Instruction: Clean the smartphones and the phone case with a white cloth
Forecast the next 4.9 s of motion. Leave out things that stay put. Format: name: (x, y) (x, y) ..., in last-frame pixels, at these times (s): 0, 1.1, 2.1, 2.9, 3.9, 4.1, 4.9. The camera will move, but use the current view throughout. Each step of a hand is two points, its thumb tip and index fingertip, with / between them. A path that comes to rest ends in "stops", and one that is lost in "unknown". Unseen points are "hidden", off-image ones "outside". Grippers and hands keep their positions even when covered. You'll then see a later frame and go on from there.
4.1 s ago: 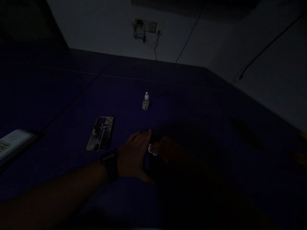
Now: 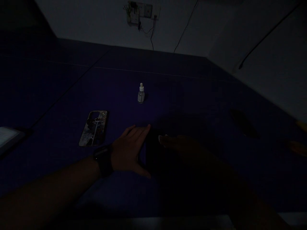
small white cloth: (161, 139) (150, 141) (158, 137) (157, 140) (156, 139) (157, 130) (159, 137)
right hand: (174, 152)/(157, 147) (163, 152)/(149, 149) (170, 145)/(157, 139) (169, 142)/(155, 138) (169, 142)/(155, 140) (169, 139)/(155, 134) (169, 140)/(155, 136)

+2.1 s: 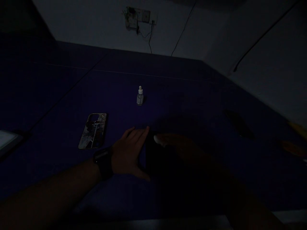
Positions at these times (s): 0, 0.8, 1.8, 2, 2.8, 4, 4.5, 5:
small white cloth: (157, 139) (156, 141) (155, 140) (156, 132) (158, 139) (154, 133) (151, 131) (150, 142)
right hand: (169, 147)/(156, 140) (168, 143)/(154, 140) (168, 143)/(154, 141) (168, 141)/(154, 136) (168, 141)/(154, 138) (166, 138)/(154, 132) (162, 141)/(149, 137) (162, 143)/(149, 142)

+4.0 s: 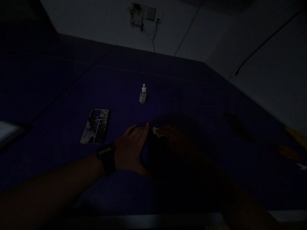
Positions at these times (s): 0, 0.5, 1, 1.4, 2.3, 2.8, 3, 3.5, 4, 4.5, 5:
small white cloth: (156, 132) (153, 129) (151, 140) (155, 142) (155, 141) (161, 135) (159, 134) (163, 137) (162, 139) (156, 148) (156, 141)
left hand: (153, 176)/(152, 124) (153, 176)/(152, 123) (154, 176)/(153, 124) (154, 175)/(153, 125) (154, 175)/(151, 131) (155, 175)/(151, 131) (155, 177)/(153, 129) (151, 174)/(153, 126) stops
right hand: (168, 137)/(156, 130) (164, 140)/(151, 135) (163, 142)/(150, 140) (166, 143)/(152, 142) (166, 144)/(152, 140) (172, 141)/(159, 136) (171, 143)/(157, 135) (173, 145)/(161, 137) (173, 145)/(159, 141) (170, 151)/(155, 149) (172, 146)/(157, 143)

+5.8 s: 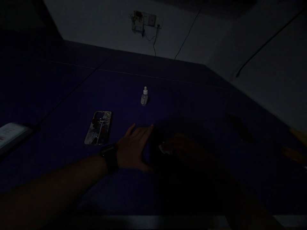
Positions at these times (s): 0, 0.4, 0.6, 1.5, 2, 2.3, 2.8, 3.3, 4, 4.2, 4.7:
small white cloth: (164, 149) (167, 147) (158, 135) (150, 147) (157, 144) (154, 148) (152, 150) (153, 150) (153, 151) (156, 140) (159, 147)
right hand: (174, 148)/(160, 146) (175, 147)/(163, 146) (169, 142)/(156, 135) (163, 149)/(150, 149) (166, 147)/(152, 144) (166, 151)/(152, 146) (159, 149)/(151, 149) (160, 150)/(152, 150) (164, 149)/(152, 148) (167, 147)/(154, 144) (174, 149)/(160, 147)

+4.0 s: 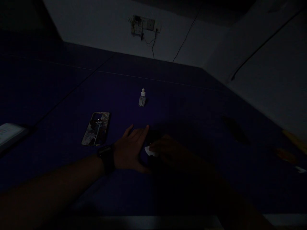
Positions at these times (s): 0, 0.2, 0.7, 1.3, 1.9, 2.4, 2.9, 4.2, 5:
small white cloth: (150, 151) (153, 141) (156, 148) (160, 142) (164, 150) (160, 142) (156, 151) (154, 145) (165, 151)
right hand: (161, 150)/(149, 149) (164, 148)/(151, 145) (171, 150)/(157, 148) (170, 148)/(157, 144) (167, 150)/(160, 150) (166, 147)/(159, 145) (164, 152)/(157, 151) (158, 148)/(151, 148) (170, 153)/(163, 152)

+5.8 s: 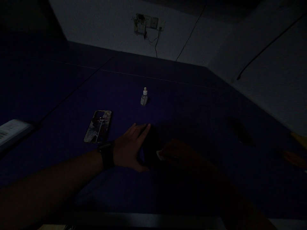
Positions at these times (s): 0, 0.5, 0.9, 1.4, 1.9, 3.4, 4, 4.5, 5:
small white cloth: (160, 155) (159, 149) (156, 150) (161, 162) (145, 157) (149, 163) (162, 161) (154, 163) (161, 156)
right hand: (165, 156)/(159, 156) (163, 155)/(158, 155) (161, 156)/(156, 156) (162, 163)/(158, 163) (151, 161)/(146, 161) (157, 165)/(152, 166) (162, 165)/(158, 165) (158, 166)/(155, 168) (166, 159)/(160, 157)

